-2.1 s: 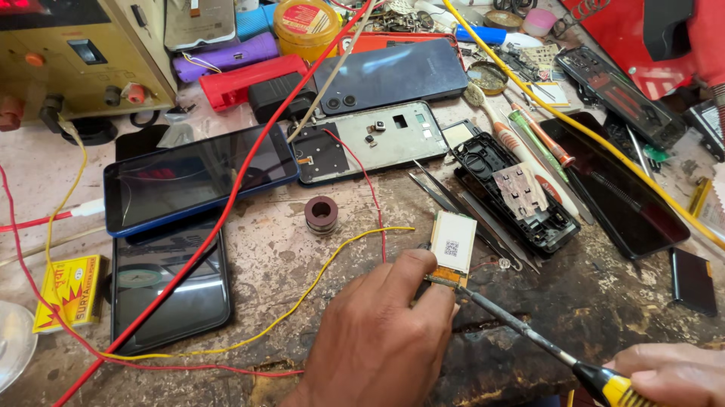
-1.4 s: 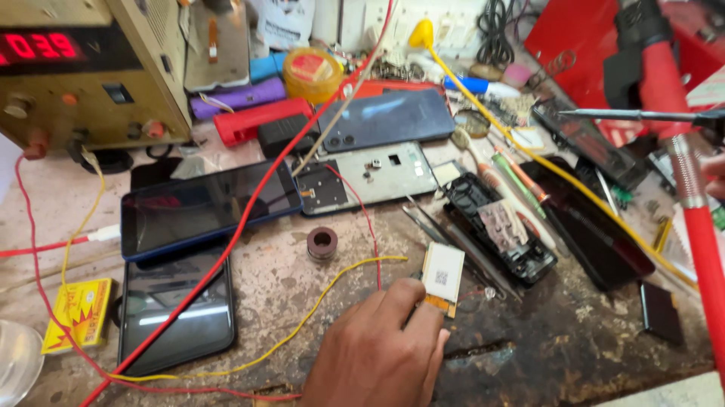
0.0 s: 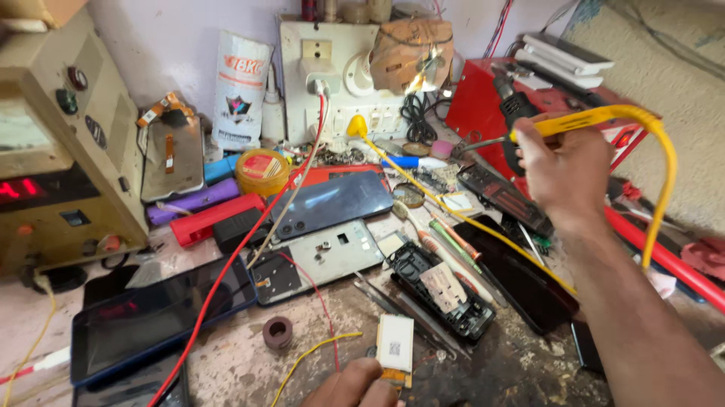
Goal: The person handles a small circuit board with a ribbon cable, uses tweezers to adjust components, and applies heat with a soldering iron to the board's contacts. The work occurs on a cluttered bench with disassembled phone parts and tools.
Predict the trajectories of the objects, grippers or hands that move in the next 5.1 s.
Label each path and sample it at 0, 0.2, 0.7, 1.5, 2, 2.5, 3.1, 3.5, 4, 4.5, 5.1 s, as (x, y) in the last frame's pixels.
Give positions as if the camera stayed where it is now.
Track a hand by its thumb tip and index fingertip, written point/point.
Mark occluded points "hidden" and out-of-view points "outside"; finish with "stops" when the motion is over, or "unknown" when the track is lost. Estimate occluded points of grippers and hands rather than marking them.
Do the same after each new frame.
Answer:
yellow soldering iron: (537, 129) (553, 121) (503, 146) stops
small metal blade: hidden hidden (491, 308) hidden hidden hidden (401, 385) (401, 384) (403, 385) (450, 368) (482, 359)
black keypad phone housing: (442, 289) (442, 289) (442, 289) (429, 281) stops
left hand: (386, 405)/(378, 399) (371, 370)/(367, 365) (387, 390)/(382, 386) outside/(387, 396) outside/(387, 404) outside/(391, 405) outside outside outside/(392, 405) (358, 371)/(357, 355) (390, 367)/(368, 319)
right hand: (518, 126)/(525, 132) (536, 115)/(540, 126) (473, 181)/(508, 156) (497, 368)/(479, 330) (511, 380)/(521, 340) (456, 392)/(447, 364) (430, 396)/(424, 378) (430, 398)/(422, 380) (428, 398)/(420, 385) (459, 386)/(455, 367) (498, 352)/(500, 341)

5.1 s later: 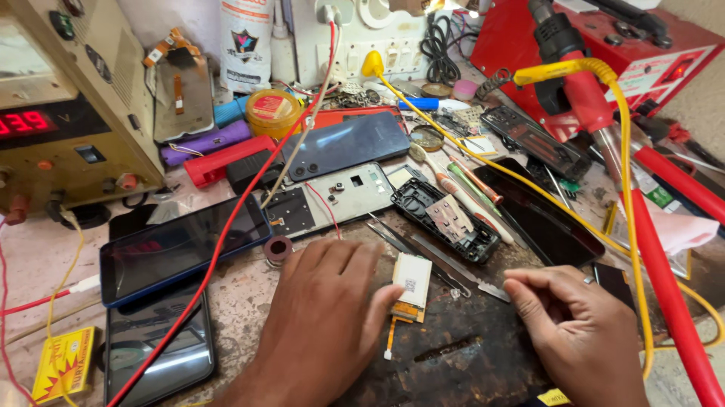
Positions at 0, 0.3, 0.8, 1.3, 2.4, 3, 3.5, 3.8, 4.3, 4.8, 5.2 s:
small circuit board with screen and ribbon cable: (408, 308) (408, 308) (419, 282) (423, 285) (454, 241) (460, 267) (446, 270) (421, 272) (413, 274) (425, 280) (431, 285)
black phone battery: (612, 283) (612, 283) (612, 283) (612, 283) (612, 283) (612, 283) (612, 283) (612, 283) (619, 292) (504, 295) (527, 257)
left hand: (398, 294)/(376, 249) (446, 317)/(397, 236) (418, 310)/(411, 220) (447, 324)/(417, 200) (460, 264)/(455, 204) (446, 265)/(470, 236) (456, 265)/(466, 266) (464, 285)/(449, 267) (396, 234)/(448, 258) (427, 255)/(465, 257) (455, 289)/(471, 274)
right hand: (512, 285)/(514, 274) (515, 291)/(519, 279) (472, 309)/(467, 252) (469, 299)/(453, 245) (479, 289)/(498, 253) (500, 246)/(515, 219) (598, 248)/(594, 227) (608, 288)/(628, 269) (597, 295)/(611, 259) (465, 303)/(468, 287) (480, 252)/(481, 257)

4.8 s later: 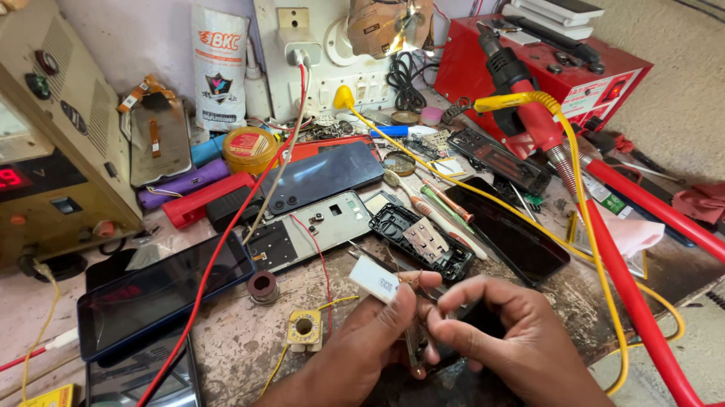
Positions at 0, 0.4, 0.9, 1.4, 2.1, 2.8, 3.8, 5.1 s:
small circuit board with screen and ribbon cable: (403, 311) (410, 315) (408, 294) (407, 303) (405, 306) (382, 282) (396, 274) (390, 263)
black phone battery: (478, 320) (493, 283) (493, 255) (421, 279) (418, 294) hidden hidden hidden
left hand: (403, 287)/(440, 286) (432, 318)/(448, 300) (390, 276)/(427, 275) (389, 278)/(427, 276) (393, 280)/(429, 270) (418, 295)/(394, 275) (408, 281)/(408, 261) (401, 272)/(402, 254)
right hand: (444, 329)/(447, 314) (452, 280)/(454, 284) (511, 256)/(506, 228) (423, 279)/(412, 244) (423, 299)/(413, 259) (407, 319)/(410, 291) (447, 285)/(437, 278) (497, 291)/(472, 265)

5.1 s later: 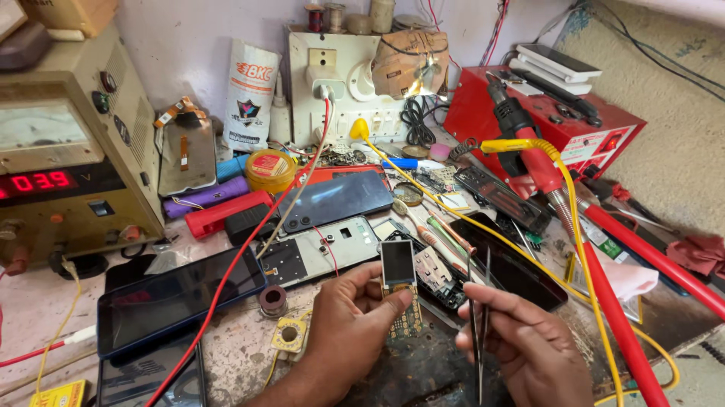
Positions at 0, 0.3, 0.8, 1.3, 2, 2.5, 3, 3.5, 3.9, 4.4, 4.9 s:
small circuit board with screen and ribbon cable: (400, 287) (403, 285) (401, 280) (394, 271) (395, 273) (403, 277) (408, 284) (410, 287) (410, 289) stops
dark metal tweezers: (479, 322) (503, 318) (476, 343) (496, 346) (498, 345) (531, 306) (516, 318) stops
left hand: (411, 296)/(412, 279) (413, 296)/(414, 275) (410, 293)/(411, 272) (402, 279)/(403, 262) (402, 277)/(405, 259) (410, 288)/(411, 270) (418, 294)/(412, 280) (418, 297)/(414, 285) (418, 298)/(415, 286) (418, 300)/(415, 289) (420, 305)/(418, 288)
right hand: (501, 322)/(477, 295) (476, 328)/(490, 298) (475, 359)/(471, 321) (462, 338)/(467, 308) (450, 324)/(459, 300) (481, 299)/(476, 288) (466, 312)/(463, 298) (461, 311)/(457, 304) stops

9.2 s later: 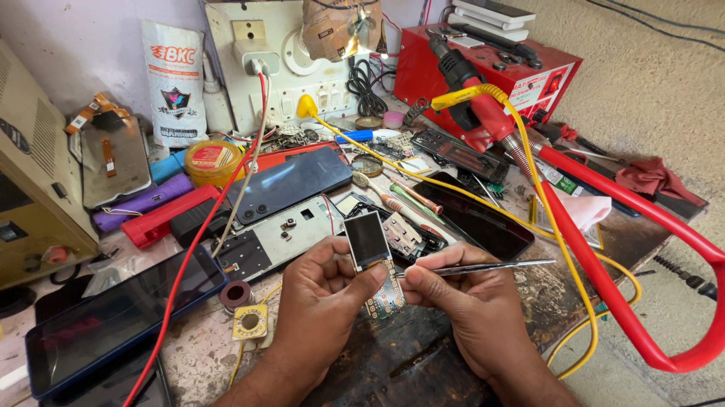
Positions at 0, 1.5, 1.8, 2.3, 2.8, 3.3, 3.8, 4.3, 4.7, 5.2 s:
small circuit board with screen and ribbon cable: (374, 263) (373, 265) (374, 266) (382, 275) (383, 274) (384, 273) (387, 276) (385, 276) (386, 277) (392, 282)
dark metal tweezers: (476, 267) (477, 269) (478, 269) (463, 230) (463, 221) (465, 220) (465, 220) (463, 220) (455, 228) (453, 229)
left hand: (381, 272)/(369, 263) (382, 271)/(377, 259) (384, 273)/(379, 261) (390, 283)/(388, 269) (390, 279)/(379, 246) (393, 283)/(384, 257) (394, 285)/(387, 259) (393, 284)/(388, 265) (393, 283)/(388, 268) (398, 290)/(395, 274)
right hand: (417, 275)/(419, 268) (416, 276)/(418, 270) (424, 271)/(423, 268) (432, 236)/(407, 232) (416, 235)/(413, 249) (417, 235)/(412, 243) (415, 234)/(409, 241) (417, 235)/(412, 242) (398, 259)/(397, 236) (404, 239)/(401, 233)

